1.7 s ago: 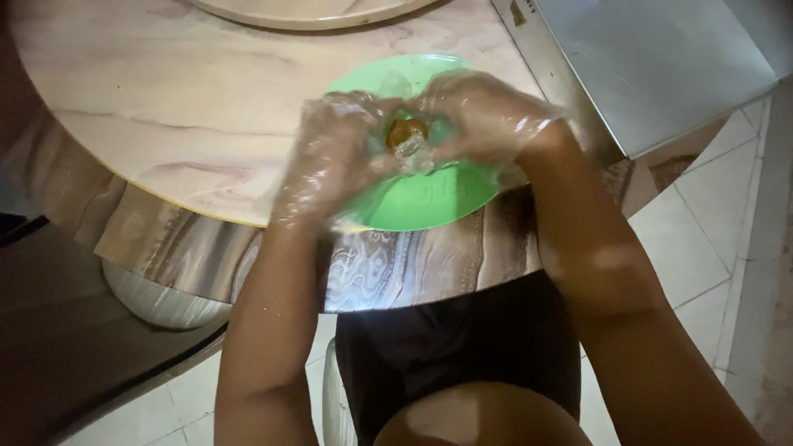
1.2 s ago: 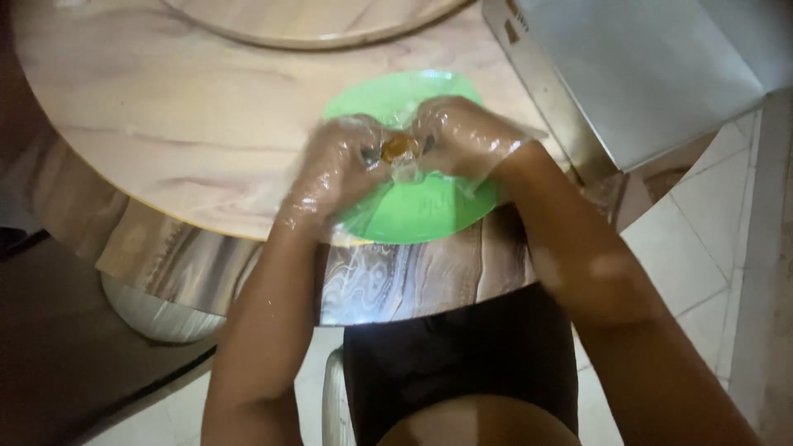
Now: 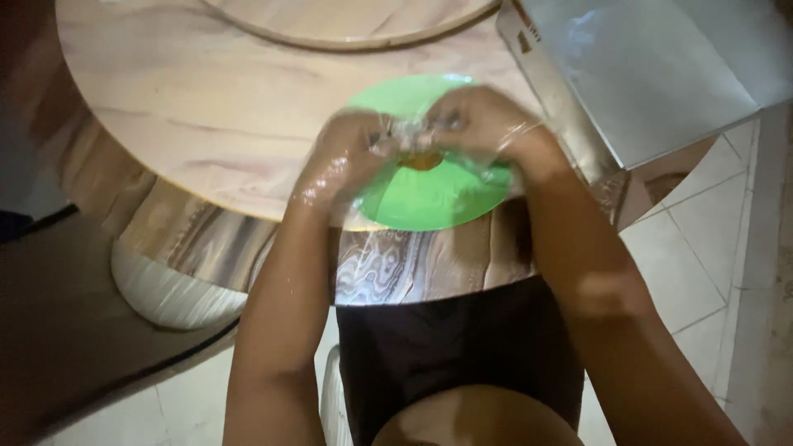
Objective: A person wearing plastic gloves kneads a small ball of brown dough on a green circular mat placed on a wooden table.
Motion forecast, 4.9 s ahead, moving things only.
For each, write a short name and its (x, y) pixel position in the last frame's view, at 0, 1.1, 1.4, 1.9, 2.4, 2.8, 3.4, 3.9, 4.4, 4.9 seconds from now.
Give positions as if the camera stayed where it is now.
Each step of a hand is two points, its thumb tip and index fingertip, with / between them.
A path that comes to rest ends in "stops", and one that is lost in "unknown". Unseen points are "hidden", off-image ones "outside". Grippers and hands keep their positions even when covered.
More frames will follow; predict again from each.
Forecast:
brown dough: (420, 155) (419, 137) (419, 150) (418, 142) (401, 145) (416, 146) (420, 143) (425, 144) (422, 153) (422, 155)
left hand: (405, 145)/(405, 142) (425, 158)/(422, 149) (422, 169)/(403, 162) (389, 130)/(368, 119) (412, 171)/(405, 150) (416, 173)/(405, 143) (410, 160)/(399, 157) (406, 117)/(393, 135) (415, 133)/(401, 138) (405, 137)/(406, 144)
right hand: (430, 152)/(429, 141) (426, 162)/(416, 133) (423, 164)/(435, 156) (449, 133)/(436, 89) (427, 150)/(413, 140) (448, 134)/(428, 85) (446, 130)/(447, 147) (437, 113)/(441, 85) (435, 139)/(436, 126) (424, 153)/(430, 137)

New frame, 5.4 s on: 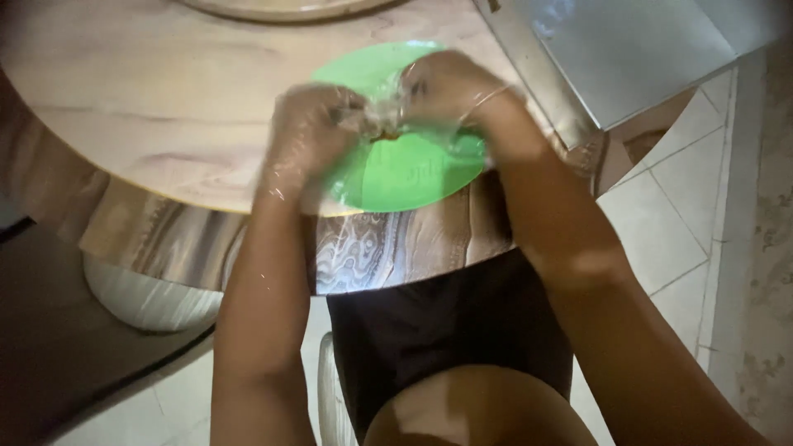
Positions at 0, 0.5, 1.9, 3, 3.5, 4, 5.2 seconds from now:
brown dough: (388, 129) (380, 131) (369, 127) (389, 122) (365, 131) (357, 130) (377, 124)
left hand: (360, 115)/(367, 109) (368, 113)/(350, 130) (327, 112)/(329, 126) (362, 108)/(343, 124) (340, 100)/(340, 121) (319, 93)/(327, 113) (326, 96)/(326, 80)
right hand: (380, 114)/(404, 113) (363, 111)/(408, 110) (346, 125)/(392, 100) (404, 118)/(427, 82) (369, 165)/(363, 108) (370, 117)/(363, 85) (404, 102)/(415, 88)

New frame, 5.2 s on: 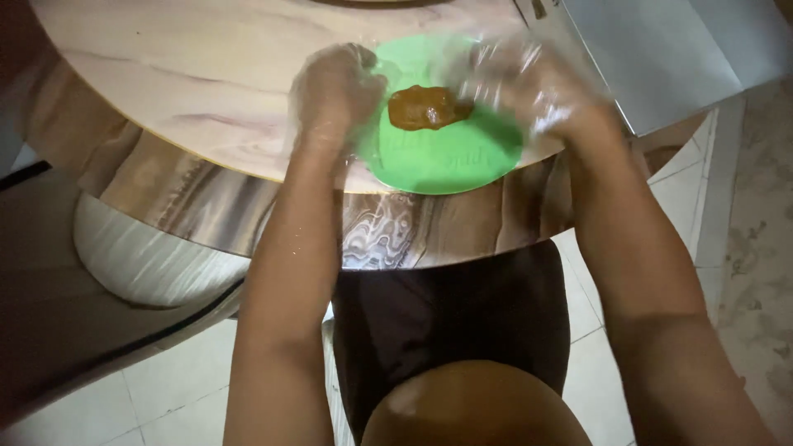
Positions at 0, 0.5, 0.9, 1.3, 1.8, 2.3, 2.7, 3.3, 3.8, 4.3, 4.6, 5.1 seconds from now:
brown dough: (426, 108) (414, 100) (416, 104) (447, 57) (461, 94) (436, 99) (444, 113) (429, 111) (427, 114) (429, 112) (430, 113) (433, 124)
left hand: (374, 77)/(373, 61) (381, 75)/(368, 46) (377, 76)/(367, 50) (368, 80)/(359, 51) (358, 72)/(350, 60) (377, 73)/(366, 57) (353, 74)/(355, 89) (378, 65)/(356, 79) (367, 64)/(355, 86) (363, 63)/(350, 89) (364, 64)/(350, 89) (408, 78)/(374, 47)
right hand: (459, 88)/(465, 78) (420, 118)/(431, 105) (411, 104)/(413, 92) (463, 57)/(426, 50) (511, 111)/(508, 35) (430, 147)/(402, 96) (460, 86)/(459, 54) (418, 111)/(437, 97) (445, 104)/(452, 83) (454, 139)/(459, 115) (443, 115)/(457, 112) (448, 105)/(455, 70)

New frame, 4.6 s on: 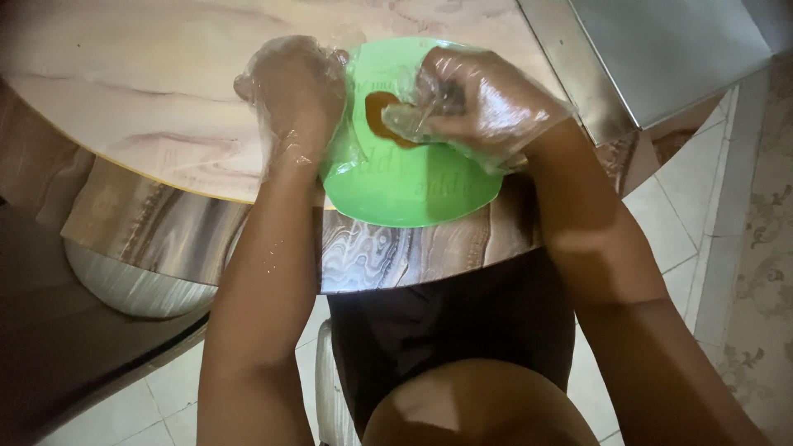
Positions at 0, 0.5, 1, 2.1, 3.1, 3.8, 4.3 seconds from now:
left hand: (330, 52)/(318, 83) (374, 71)/(334, 36) (397, 132)/(370, 54) (385, 136)/(363, 38) (361, 65)/(345, 60) (395, 105)/(341, 29) (388, 96)/(345, 28)
right hand: (409, 119)/(425, 114) (420, 102)/(426, 58) (408, 120)/(407, 54) (400, 151)/(381, 66) (377, 103)/(391, 22) (420, 85)/(425, 80) (420, 95)/(422, 43)

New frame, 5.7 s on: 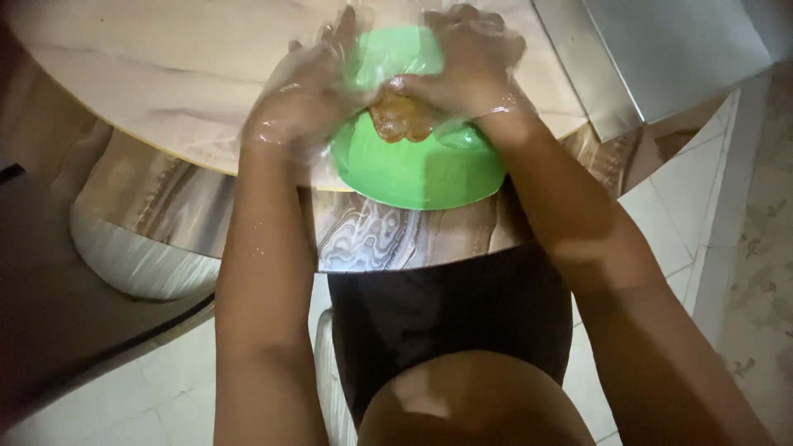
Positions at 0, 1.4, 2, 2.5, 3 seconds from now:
brown dough: (403, 110) (399, 111) (410, 104) (400, 110) (408, 128)
left hand: (385, 94)/(349, 10) (366, 64)/(369, 68) (355, 58)/(360, 10) (369, 75)/(363, 23) (344, 76)/(362, 28)
right hand: (390, 84)/(427, 15) (395, 114)/(401, 26) (451, 80)/(453, 42) (398, 177)/(393, 108) (565, 149)/(478, 117)

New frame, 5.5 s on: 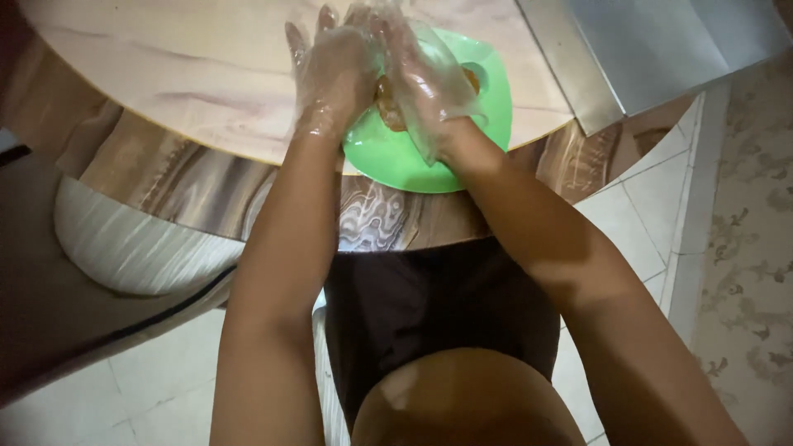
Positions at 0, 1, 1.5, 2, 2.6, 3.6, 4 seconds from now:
brown dough: (415, 99) (424, 94) (421, 87) (419, 89) (420, 102) (433, 94) (431, 82)
left hand: (371, 66)/(378, 20) (353, 71)/(366, 17) (417, 132)/(403, 70) (428, 109)/(397, 76) (442, 118)/(403, 79) (439, 96)/(429, 89) (413, 43)/(414, 41)
right hand: (405, 20)/(370, 37) (491, 12)/outside (457, 89)/(454, 81) (433, 104)/(445, 78) (429, 95)/(425, 68) (439, 66)/(437, 65) (459, 24)/(465, 45)

